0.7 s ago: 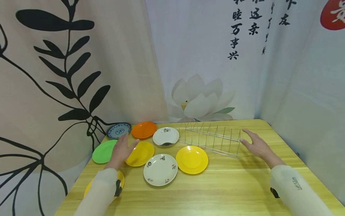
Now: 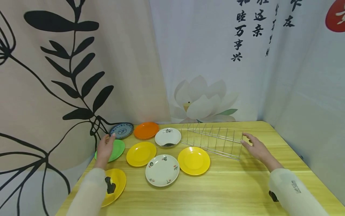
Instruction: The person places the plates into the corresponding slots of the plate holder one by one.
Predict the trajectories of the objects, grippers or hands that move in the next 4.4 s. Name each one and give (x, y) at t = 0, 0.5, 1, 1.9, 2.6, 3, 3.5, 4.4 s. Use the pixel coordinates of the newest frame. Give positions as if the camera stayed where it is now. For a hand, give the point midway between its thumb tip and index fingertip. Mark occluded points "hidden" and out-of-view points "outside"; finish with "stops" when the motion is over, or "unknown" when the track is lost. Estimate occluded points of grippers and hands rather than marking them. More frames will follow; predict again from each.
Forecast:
green plastic plate: (113, 151) (113, 151) (113, 151) (109, 151) (110, 150) (109, 150) (108, 147) (129, 130)
left hand: (107, 134) (96, 141) (91, 152) (93, 158) (97, 159) (96, 156) (94, 151) (115, 132)

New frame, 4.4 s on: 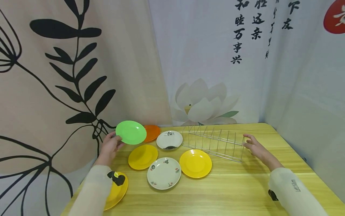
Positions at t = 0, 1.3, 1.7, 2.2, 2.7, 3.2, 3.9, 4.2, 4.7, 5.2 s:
green plastic plate: (131, 133) (190, 120) (206, 122) (223, 123) (231, 127) (237, 134) (238, 142) stops
left hand: (117, 135) (176, 116) (193, 116) (212, 116) (222, 119) (228, 124) (223, 126) (219, 126) (201, 128) (181, 126)

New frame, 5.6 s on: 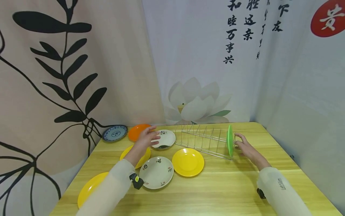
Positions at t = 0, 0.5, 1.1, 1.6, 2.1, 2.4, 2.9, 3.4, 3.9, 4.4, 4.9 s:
yellow plastic plate: (93, 189) (93, 189) (93, 189) (93, 189) (93, 189) (93, 189) (93, 189) (105, 190) (102, 189) (100, 180) (108, 163)
left hand: (155, 129) (133, 133) (115, 139) (95, 152) (86, 168) (86, 173) (88, 176) (92, 176) (94, 175) (88, 169) (92, 160)

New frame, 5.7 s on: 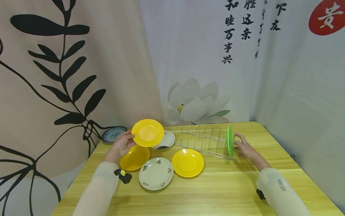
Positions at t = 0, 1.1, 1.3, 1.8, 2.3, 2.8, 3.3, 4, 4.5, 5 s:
yellow plastic plate: (148, 133) (195, 120) (202, 121) (214, 125) (219, 131) (222, 139) stops
left hand: (132, 132) (181, 114) (188, 114) (204, 116) (212, 122) (208, 127) (185, 127) (147, 137) (131, 142) (116, 147)

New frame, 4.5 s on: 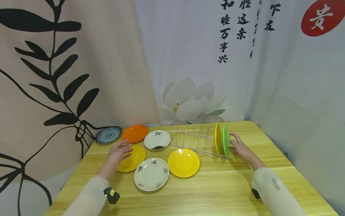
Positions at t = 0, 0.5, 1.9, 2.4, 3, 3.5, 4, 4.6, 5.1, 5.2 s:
yellow plastic plate: (131, 158) (131, 158) (131, 158) (131, 157) (131, 157) (126, 155) (128, 145) (147, 132) (162, 127) (165, 126)
left hand: (127, 142) (110, 148) (112, 157) (114, 155) (115, 156) (110, 153) (112, 141) (131, 128) (148, 123) (151, 123)

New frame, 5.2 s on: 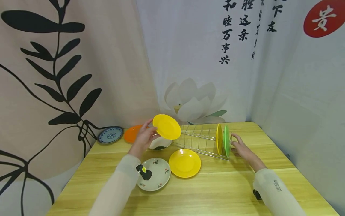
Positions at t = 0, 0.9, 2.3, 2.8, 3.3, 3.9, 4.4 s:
yellow plastic plate: (167, 127) (197, 121) (212, 138) stops
left hand: (153, 123) (185, 115) (199, 123) (190, 124) (177, 124) (158, 131) (140, 141)

